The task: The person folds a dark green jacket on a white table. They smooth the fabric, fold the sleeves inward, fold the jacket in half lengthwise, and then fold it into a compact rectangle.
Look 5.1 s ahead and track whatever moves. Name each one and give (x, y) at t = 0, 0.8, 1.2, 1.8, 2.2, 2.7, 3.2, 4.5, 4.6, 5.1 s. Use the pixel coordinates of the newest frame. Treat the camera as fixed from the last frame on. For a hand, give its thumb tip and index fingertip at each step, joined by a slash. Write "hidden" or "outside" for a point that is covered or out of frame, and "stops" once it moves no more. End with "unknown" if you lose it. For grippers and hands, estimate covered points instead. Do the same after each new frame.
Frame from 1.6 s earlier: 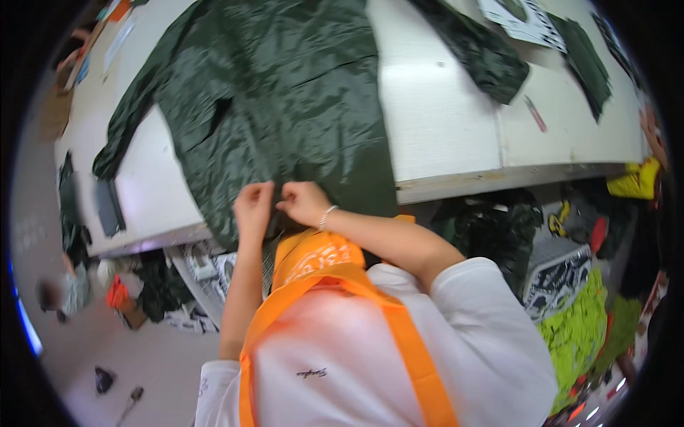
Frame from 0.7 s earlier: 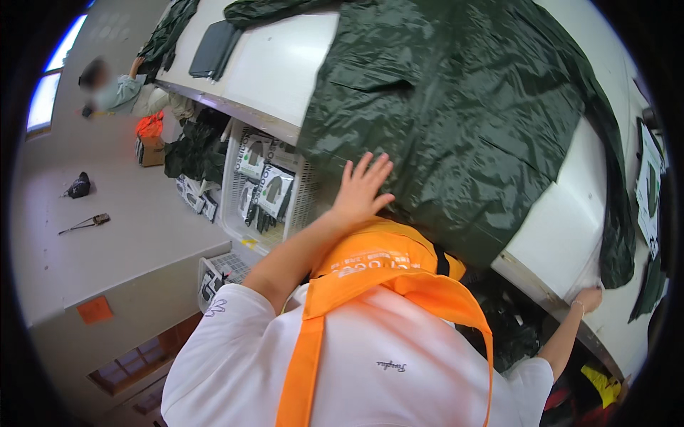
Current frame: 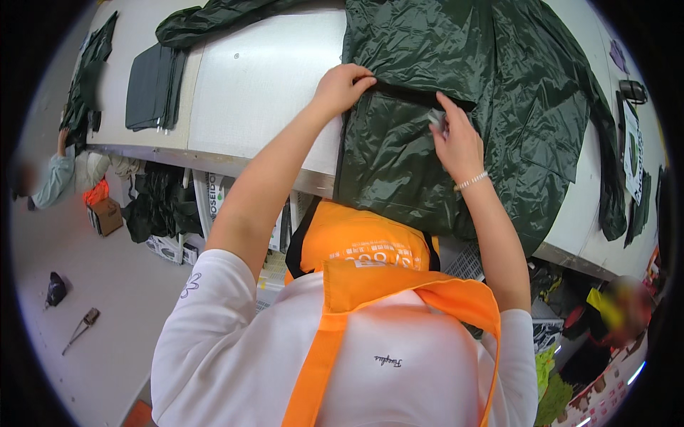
small thread snips: (437, 120) hidden hidden (371, 126) (363, 125) (384, 116) (401, 104) (424, 66) (405, 78) (383, 87)
left hand: (374, 82)/(369, 79) (363, 127)/(356, 121) (360, 129)/(355, 120) (352, 123)/(349, 118) (355, 122)/(351, 118) (359, 140)/(353, 139) (336, 133)/(332, 134) (366, 87)/(361, 91) (364, 89)/(359, 91) (362, 100)/(363, 90)
right hand: (437, 124)/(442, 101) (440, 73)/(432, 81) (437, 76)/(430, 82) (375, 134)/(385, 124) (371, 130)/(380, 123) (380, 115)/(389, 112) (407, 107)/(413, 84) (409, 71)/(424, 68) (392, 83)/(406, 74) (387, 95)/(394, 86)

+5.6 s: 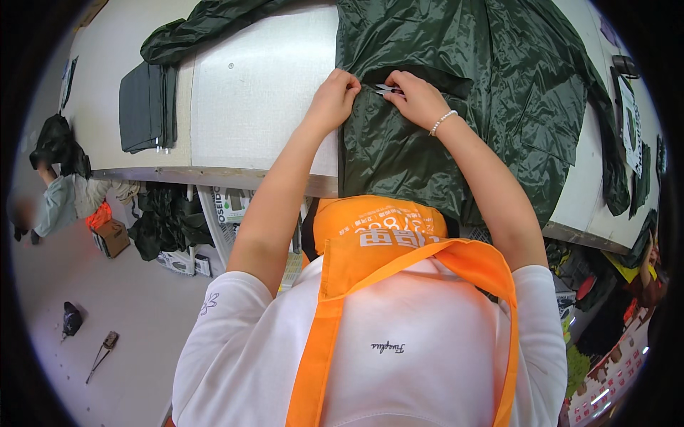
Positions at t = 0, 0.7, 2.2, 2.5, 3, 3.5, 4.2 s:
small thread snips: (389, 91) (380, 96) (377, 77) (390, 94) (443, 92) (486, 90) (476, 113)
left hand: (356, 92)/(359, 85) (357, 93)/(356, 89) (377, 67)/(370, 71) (376, 67)/(368, 71) (367, 66)/(360, 61) (455, 114)/(453, 99) (455, 92)/(447, 90)
right hand: (388, 95)/(391, 85) (381, 100)/(382, 90) (383, 84)/(385, 75) (378, 96)/(386, 85) (437, 88)/(436, 86) (475, 76)/(463, 74) (470, 114)/(477, 110)

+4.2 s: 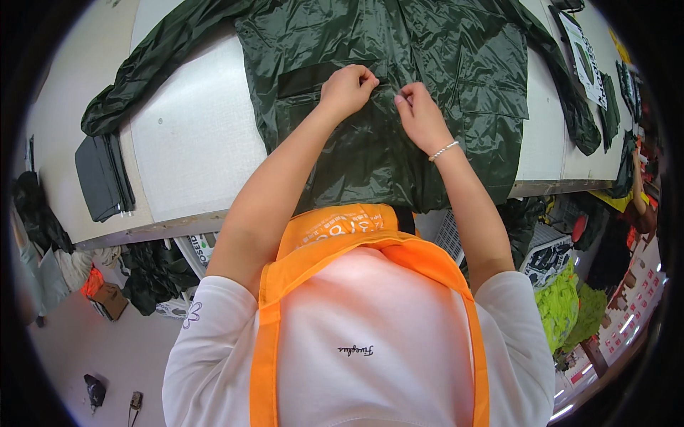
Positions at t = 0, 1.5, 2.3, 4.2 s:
dark green jacket: (401, 64) (392, 48) (345, 50) (350, 61)
small thread snips: (404, 96) hidden (265, 126) (267, 150)
left hand: (377, 81)/(369, 81) (131, 122)/(117, 141) (220, 200)/(199, 179) (171, 181)/(191, 186)
right hand: (397, 99)/(405, 93) (353, 139)/(355, 120) (237, 132)/(243, 130) (232, 159)/(240, 144)

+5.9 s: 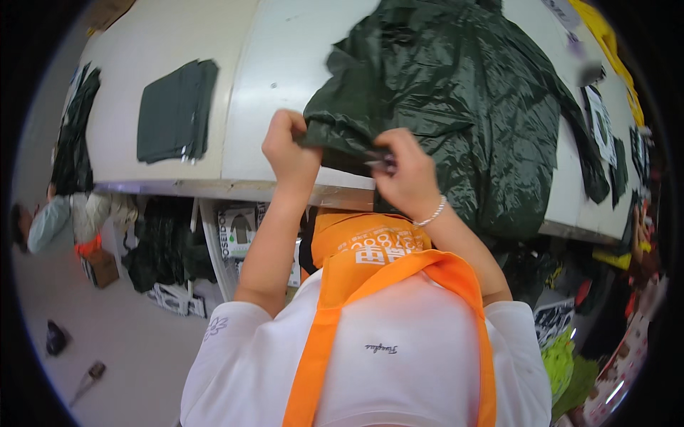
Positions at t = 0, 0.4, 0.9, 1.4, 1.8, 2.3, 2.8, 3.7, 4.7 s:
dark green jacket: (470, 107) (491, 114) (507, 123) (545, 143) (549, 150) (550, 157) (546, 152) (510, 117) (491, 72)
small thread snips: (384, 163) (416, 197) (592, 208) (592, 199) (580, 222) (585, 205) (582, 210) hidden (525, 113)
left hand: (311, 127)/(303, 128) (303, 176)/(304, 123) (496, 216)/(500, 186) (569, 214)/(575, 179) (553, 200)/(562, 183) (564, 201)/(563, 200) (566, 214)/(565, 211) (472, 206)/(470, 174) (510, 124)/(509, 100)
right hand: (380, 165)/(381, 147) (413, 199)/(414, 177) (591, 201)/(593, 202) (584, 194)/(583, 194) (572, 220)/(580, 208) (578, 205)/(576, 203) (575, 212)/(574, 214) (550, 223)/(547, 211) (520, 113)/(521, 111)

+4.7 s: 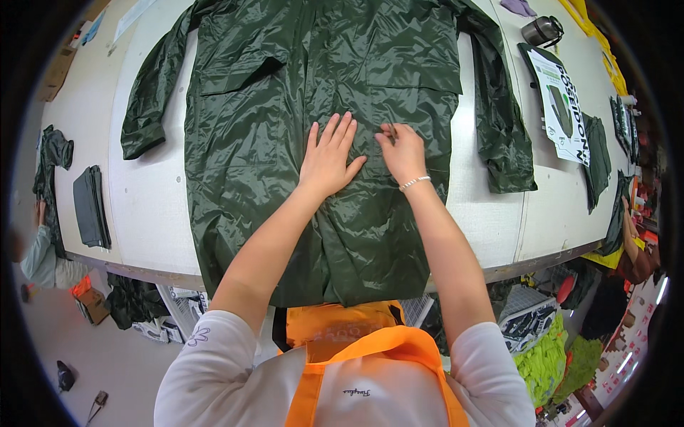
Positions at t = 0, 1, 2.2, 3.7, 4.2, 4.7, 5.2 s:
dark green jacket: (321, 91) (322, 92) (321, 142) (328, 181) (334, 185) (333, 198) (327, 248)
small thread snips: (390, 132) (364, 87) (438, 261) hidden hidden (421, 278) (439, 320)
left hand: (361, 159)/(353, 123) (358, 161)/(350, 124) (255, 151)/(243, 133) (301, 296)/(289, 270) (313, 176)/(291, 147) (364, 284)/(372, 264) (358, 301)/(338, 278)
right hand: (380, 136)/(385, 130) (368, 89)/(369, 84) (431, 264)/(430, 273) (435, 283)/(432, 266) (466, 168)/(460, 157) (402, 275)/(404, 275) (413, 315)/(422, 313)

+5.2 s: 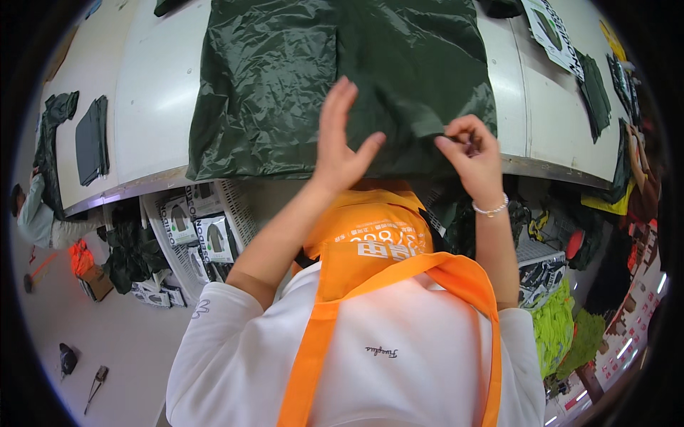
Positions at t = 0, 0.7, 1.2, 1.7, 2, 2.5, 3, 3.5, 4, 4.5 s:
dark green jacket: (342, 59) (363, 48) (362, 46) (370, 43) (363, 43) (337, 75) (323, 69) (313, 69) stops
small thread snips: (468, 144) (481, 131) (471, 119) (478, 145) (466, 149) (376, 169) (362, 142) (361, 137) (340, 137) (350, 131)
left hand: (375, 133)/(353, 88) (436, 88)/(432, 82) (440, 93)/(439, 88) (433, 114)/(436, 99) (419, 119)/(425, 103) (322, 174)/(328, 177) (323, 158)/(325, 161) (315, 147)/(322, 148) stops
right hand: (439, 142)/(448, 137) (470, 133)/(484, 122) (455, 109)/(468, 101) (454, 122)/(463, 120) (443, 133)/(447, 127) (372, 169)/(369, 164) (338, 153)/(340, 151) (357, 143)/(359, 135) (337, 146)/(342, 134) (335, 135)/(341, 120)

